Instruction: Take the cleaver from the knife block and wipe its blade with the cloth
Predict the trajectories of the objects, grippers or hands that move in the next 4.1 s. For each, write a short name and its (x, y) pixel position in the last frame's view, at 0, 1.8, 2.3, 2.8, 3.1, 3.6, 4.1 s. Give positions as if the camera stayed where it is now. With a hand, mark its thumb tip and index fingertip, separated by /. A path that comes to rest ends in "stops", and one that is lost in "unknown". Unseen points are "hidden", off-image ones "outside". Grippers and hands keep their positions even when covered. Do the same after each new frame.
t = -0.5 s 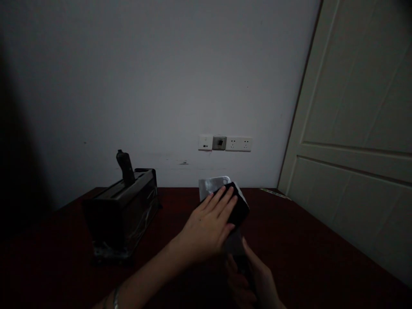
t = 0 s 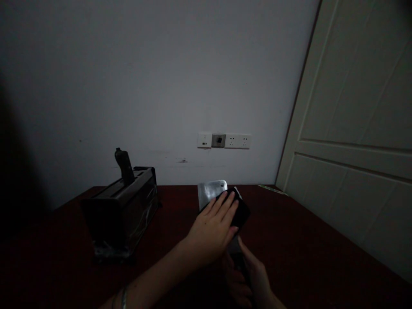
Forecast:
steel cleaver with black handle: (223, 225) hidden hidden hidden (220, 223) (227, 216) (228, 220)
left hand: (236, 226)/(238, 201) (239, 229)/(234, 193) (233, 220)/(229, 190) (236, 225)/(235, 194) (238, 224)/(236, 192) (247, 235)/(243, 201) (238, 225)/(233, 194)

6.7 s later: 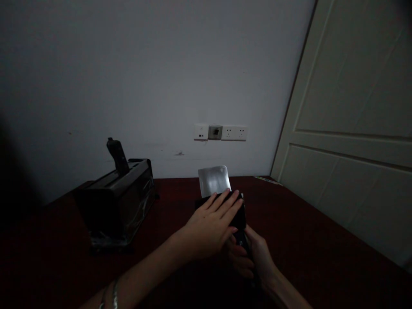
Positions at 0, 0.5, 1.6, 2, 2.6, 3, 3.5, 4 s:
steel cleaver with black handle: (221, 204) (219, 204) (221, 211) (210, 222) (212, 224) (218, 211) (211, 221) (211, 222)
black cloth: (225, 213) (226, 213) (217, 203) (200, 187) (207, 191) (221, 207) (198, 181) (200, 181)
left hand: (233, 225)/(240, 198) (235, 228)/(244, 201) (227, 218)/(232, 193) (213, 201)/(216, 178) (220, 207)/(225, 182) (231, 222)/(236, 195) (208, 193)/(212, 170) (213, 195)/(216, 171)
right hand: (238, 220)/(234, 242) (238, 224)/(232, 245) (237, 222)/(235, 243) (227, 228)/(226, 256) (228, 229)/(226, 257) (235, 224)/(232, 249) (229, 228)/(226, 258) (228, 229)/(225, 260)

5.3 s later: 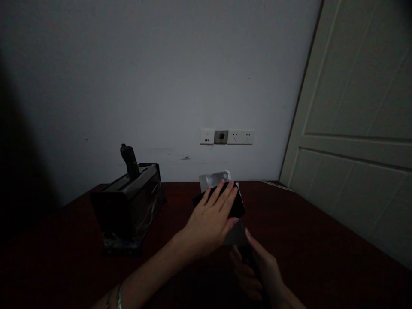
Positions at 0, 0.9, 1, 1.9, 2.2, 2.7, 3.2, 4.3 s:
steel cleaver with black handle: (223, 215) (222, 216) (221, 226) (215, 226) (214, 227) (218, 220) (223, 211) (223, 175)
black cloth: (223, 203) (226, 204) (213, 192) (203, 184) (198, 180) hidden hidden (193, 231)
left hand: (234, 216)/(237, 188) (239, 222)/(244, 194) (228, 209)/(232, 183) (214, 196)/(215, 176) (201, 184)/(204, 178) unknown
right hand: (242, 230)/(238, 259) (243, 232)/(240, 262) (238, 232)/(237, 265) (232, 234)/(230, 267) (231, 235)/(232, 268) (237, 232)/(236, 261) (242, 225)/(239, 253) (231, 184)/(223, 198)

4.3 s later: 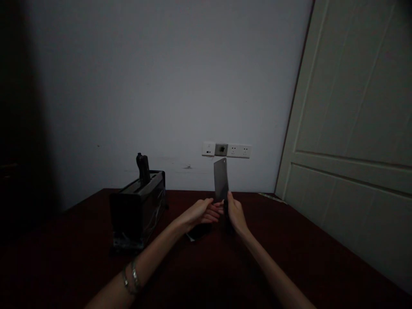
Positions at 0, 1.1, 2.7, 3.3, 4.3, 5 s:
steel cleaver with black handle: (221, 184) (213, 190) (211, 186) (202, 210) (208, 214) (210, 219)
black cloth: (198, 230) (198, 230) hidden (225, 210) (210, 183) (208, 188)
left hand: (214, 198)/(220, 213) (217, 202)/(224, 212) (200, 196)/(207, 214) (193, 219)/(195, 239) (196, 223)/(200, 248) (194, 228)/(201, 257)
right hand: (228, 191)/(221, 203) (220, 200)/(207, 211) (201, 225)/(199, 218) (230, 205)/(231, 205) (217, 197)/(203, 188) (212, 204)/(198, 192)

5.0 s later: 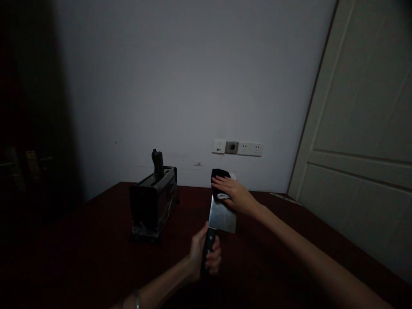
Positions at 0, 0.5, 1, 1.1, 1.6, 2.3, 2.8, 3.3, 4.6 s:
steel cleaver with black handle: (222, 214) (218, 216) (218, 218) (218, 216) (217, 215) (216, 212) (211, 206) (213, 204) (213, 203)
black cloth: (221, 184) (218, 183) (217, 185) (218, 181) (216, 179) (221, 178) (223, 186) (218, 212) (213, 217)
left hand: (206, 221)/(213, 248) (203, 223)/(210, 251) (203, 222)/(208, 251) (204, 223)/(209, 252) (202, 222)/(209, 250) (201, 221)/(208, 250) (198, 218)/(204, 245) stops
right hand: (224, 200)/(210, 188) (209, 199)/(205, 184) (210, 201)/(204, 187) (211, 194)/(205, 182) (207, 192)/(203, 179) (214, 190)/(209, 179) (220, 200)/(213, 188) (214, 230)/(204, 214) (210, 236)/(199, 218)

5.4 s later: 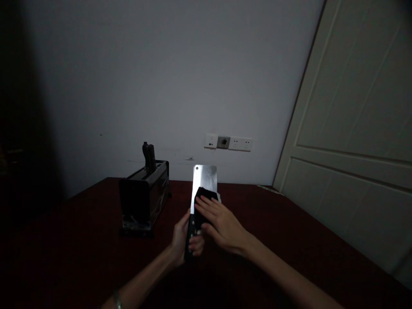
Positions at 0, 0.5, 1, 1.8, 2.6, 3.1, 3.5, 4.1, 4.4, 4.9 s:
steel cleaver with black handle: (203, 196) (206, 197) (207, 201) (199, 193) (206, 199) (208, 202) (210, 204) (209, 206) (215, 209) (219, 212)
black cloth: (207, 203) (206, 195) (207, 180) (205, 199) (213, 204) (217, 172) (209, 186) (209, 182) (220, 170) (248, 164)
left hand: (189, 210)/(196, 233) (193, 212)/(198, 235) (193, 210)/(198, 235) (187, 206)/(193, 228) (192, 211)/(198, 236) (194, 211)/(198, 236) (195, 212)/(199, 238) (195, 213)/(199, 238) (199, 217)/(202, 244) (201, 221)/(204, 247)
right hand: (202, 224)/(193, 204) (203, 212)/(194, 196) (201, 195)/(193, 183) (203, 212)/(193, 199) (211, 220)/(201, 205) (212, 183)/(205, 170) (208, 198)/(196, 187) (206, 195)/(196, 184) (218, 171)/(213, 163) (254, 159)/(248, 158)

